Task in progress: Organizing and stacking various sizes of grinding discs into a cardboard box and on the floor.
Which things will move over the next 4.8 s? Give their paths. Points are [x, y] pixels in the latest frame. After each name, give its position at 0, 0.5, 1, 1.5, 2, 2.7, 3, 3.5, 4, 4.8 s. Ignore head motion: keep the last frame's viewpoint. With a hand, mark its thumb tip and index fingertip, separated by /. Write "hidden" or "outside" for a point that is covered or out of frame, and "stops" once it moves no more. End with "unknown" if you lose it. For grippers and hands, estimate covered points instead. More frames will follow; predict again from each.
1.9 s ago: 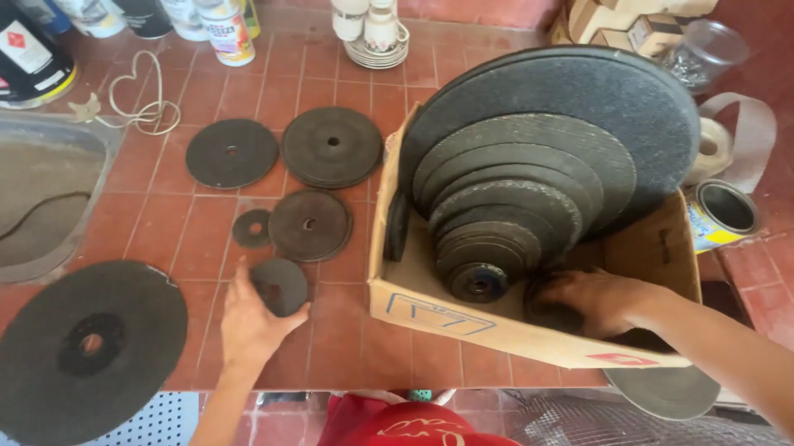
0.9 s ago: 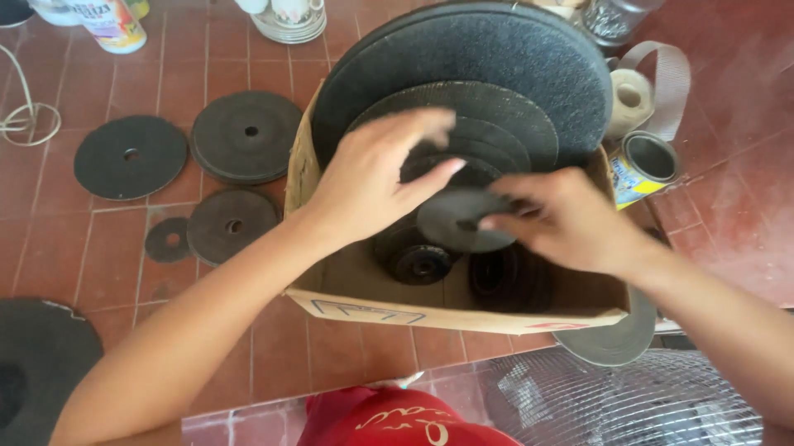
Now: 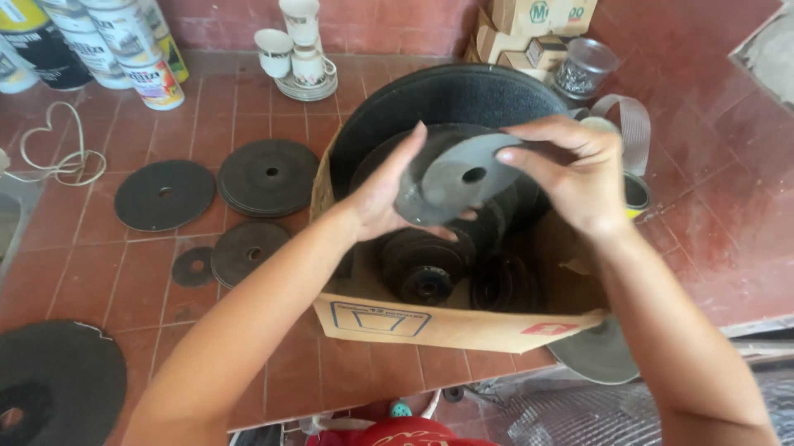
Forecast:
small gray grinding disc: [473, 173] [440, 291] [422, 294] stops
small scratched gray grinding disc: [422, 198] [423, 174] [426, 173] [450, 202] [482, 214] [416, 265] [403, 269] hidden hidden hidden
medium brown grinding disc: [252, 254] [252, 254] [252, 254] [252, 254] [252, 254] [252, 254] [252, 254] [254, 247] [224, 192] [475, 166]
left hand: [419, 121]/[463, 153] [411, 124]/[441, 149] [400, 115]/[454, 153] [437, 154]/[470, 188] [445, 156]/[451, 166] [316, 151]/[305, 105] [245, 233]/[198, 192] [267, 286]/[235, 213] [250, 234]/[184, 142] [452, 216]/[447, 161]
right hand: [493, 159]/[505, 134] [439, 283]/[431, 276] [468, 213]/[459, 207] [493, 196]/[493, 182] [520, 209]/[514, 194] [428, 268]/[421, 262] [419, 277]/[409, 261] [406, 235]/[405, 224] [428, 200]/[423, 185] [528, 170]/[518, 155]

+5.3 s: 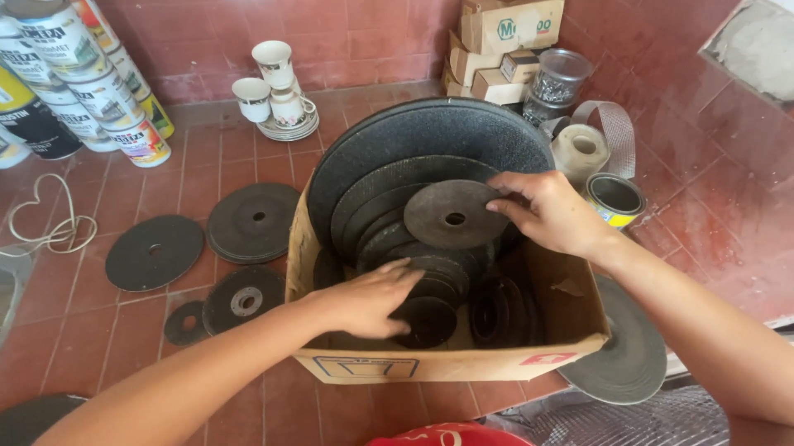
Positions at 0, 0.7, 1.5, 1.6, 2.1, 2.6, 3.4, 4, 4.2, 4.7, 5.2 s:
medium brown grinding disc: [455, 217] [439, 227] [426, 271] [426, 272] [426, 272] [463, 235] [426, 282] [411, 293] [405, 294] [405, 292] hidden
black grinding disc with metal hub: [246, 301] [246, 301] [246, 301] [246, 301] [246, 301] [246, 301] [246, 301] [246, 301] [246, 301] [243, 304] [184, 261]
left hand: [402, 333]/[417, 274] [403, 285]/[407, 265] [412, 308]/[415, 284] [413, 309]/[418, 287] [413, 311]/[417, 290] [397, 295]/[408, 289] [406, 343]/[416, 312] [266, 220]/[271, 190] [215, 273]/[202, 250] [237, 301]/[210, 292] [185, 273]/[147, 230]
right hand: [492, 204]/[490, 194] [474, 213]/[468, 198] [430, 272]/[419, 274] [431, 276]/[421, 277] [435, 276]/[426, 276] [505, 210]/[482, 197] [442, 274]/[433, 271] [437, 289]/[427, 283] [436, 287]/[427, 283] [431, 284]/[421, 280] [427, 290]/[419, 285]

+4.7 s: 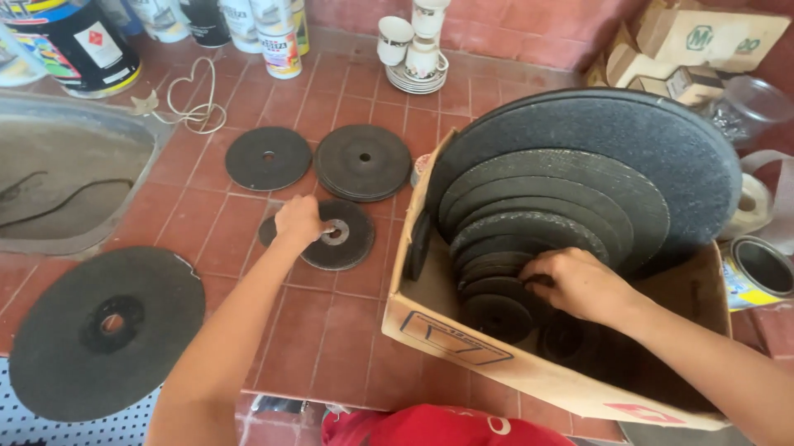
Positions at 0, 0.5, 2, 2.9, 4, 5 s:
black grinding disc with metal hub: [335, 233] [323, 177] [537, 288] [529, 302] stops
gray grinding disc with metal hub: hidden [352, 235] [352, 235] [339, 235] [385, 129] [538, 279]
left hand: [331, 228]/[311, 211] [315, 188]/[305, 137] [458, 170]/[451, 117] [353, 271]/[336, 204] [394, 195]/[359, 55] [396, 173]/[392, 110]
right hand: [534, 288]/[525, 279] [531, 292]/[522, 284] [560, 274]/[557, 272] [555, 232]/[565, 230] [583, 227]/[579, 220] [563, 269]/[557, 257]

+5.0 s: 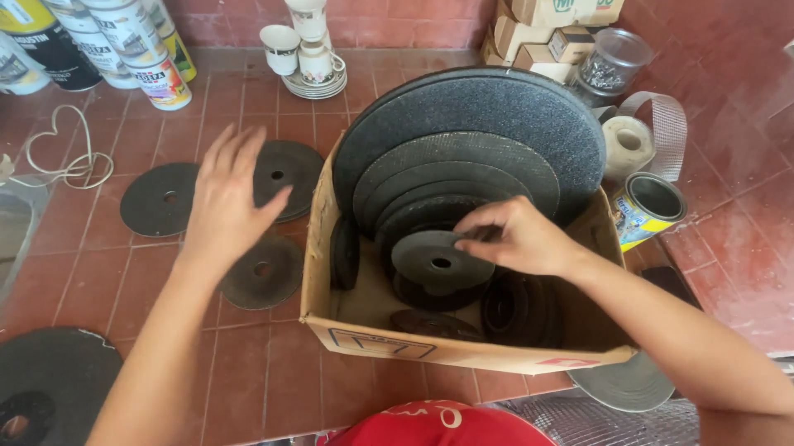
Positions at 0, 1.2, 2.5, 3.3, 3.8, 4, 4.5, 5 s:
gray grinding disc with metal hub: [442, 261] [442, 284] [442, 287] hidden hidden hidden hidden hidden
medium gray-brown grinding disc: [262, 270] [269, 269] [433, 236] [439, 284] stops
medium dark grinding disc: hidden hidden hidden [269, 274] [268, 273] [268, 274] [248, 183] [430, 182]
left hand: [287, 190]/[262, 128] [288, 304]/[273, 224] [411, 228]/[376, 115] [304, 295]/[267, 222] [292, 306]/[268, 228] [287, 306]/[262, 231] [278, 229]/[232, 127] [443, 247]/[486, 151]
right hand: [463, 246]/[456, 235] [449, 251]/[454, 242] [474, 219]/[467, 209] [449, 261]/[450, 262] [444, 257]/[450, 256] [442, 254]/[451, 248] [451, 226]/[447, 218] [499, 187]/[495, 169]

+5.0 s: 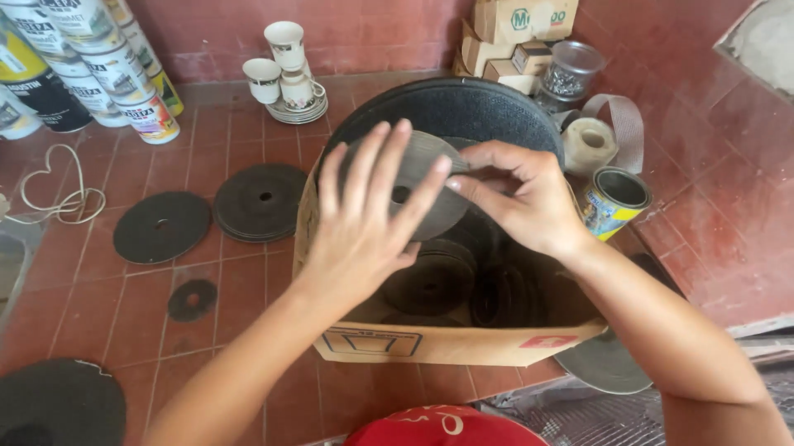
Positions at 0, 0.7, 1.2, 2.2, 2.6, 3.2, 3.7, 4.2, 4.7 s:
medium dark grinding disc: [403, 190] [417, 279] [428, 291] [428, 291] [428, 291] [428, 291] hidden hidden hidden
tiny worn grinding disc: [192, 300] [192, 300] [182, 312] [161, 221] [388, 193] [424, 234] [431, 292] hidden hidden
left hand: [418, 247]/[441, 154] [222, 199]/[155, 151] [196, 313]/[165, 294] [174, 231]/[175, 224] [370, 196]/[372, 190] [402, 229]/[411, 228] [407, 301]/[410, 304] [416, 309]/[415, 306] [411, 289]/[406, 271]
right hand: [458, 186]/[454, 170] [428, 263]/[424, 258] [438, 281]/[432, 265] [446, 238]/[444, 227] [480, 343]/[432, 300] [452, 339]/[441, 323] [449, 305]/[457, 298] [448, 310]/[460, 303] [460, 336]/[451, 326]

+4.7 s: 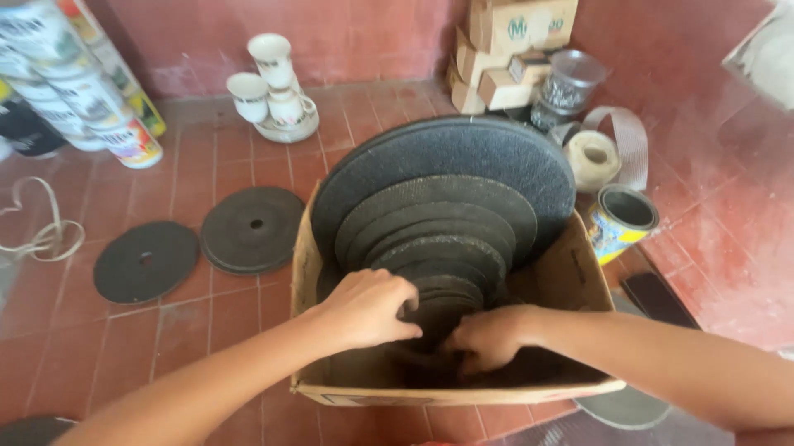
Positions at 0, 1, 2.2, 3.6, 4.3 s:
large gray grinding disc: [256, 225] [256, 225] [264, 226] [414, 202] [467, 191]
left hand: [411, 332]/[405, 310] [135, 327]/[123, 313] [285, 273]/[257, 229] [391, 288]/[437, 265] [406, 343]/[416, 271]
right hand: [465, 376]/[455, 362] [431, 375]/[408, 363] [473, 238]/[482, 224] [497, 254]/[483, 197] [525, 195]/[520, 164]

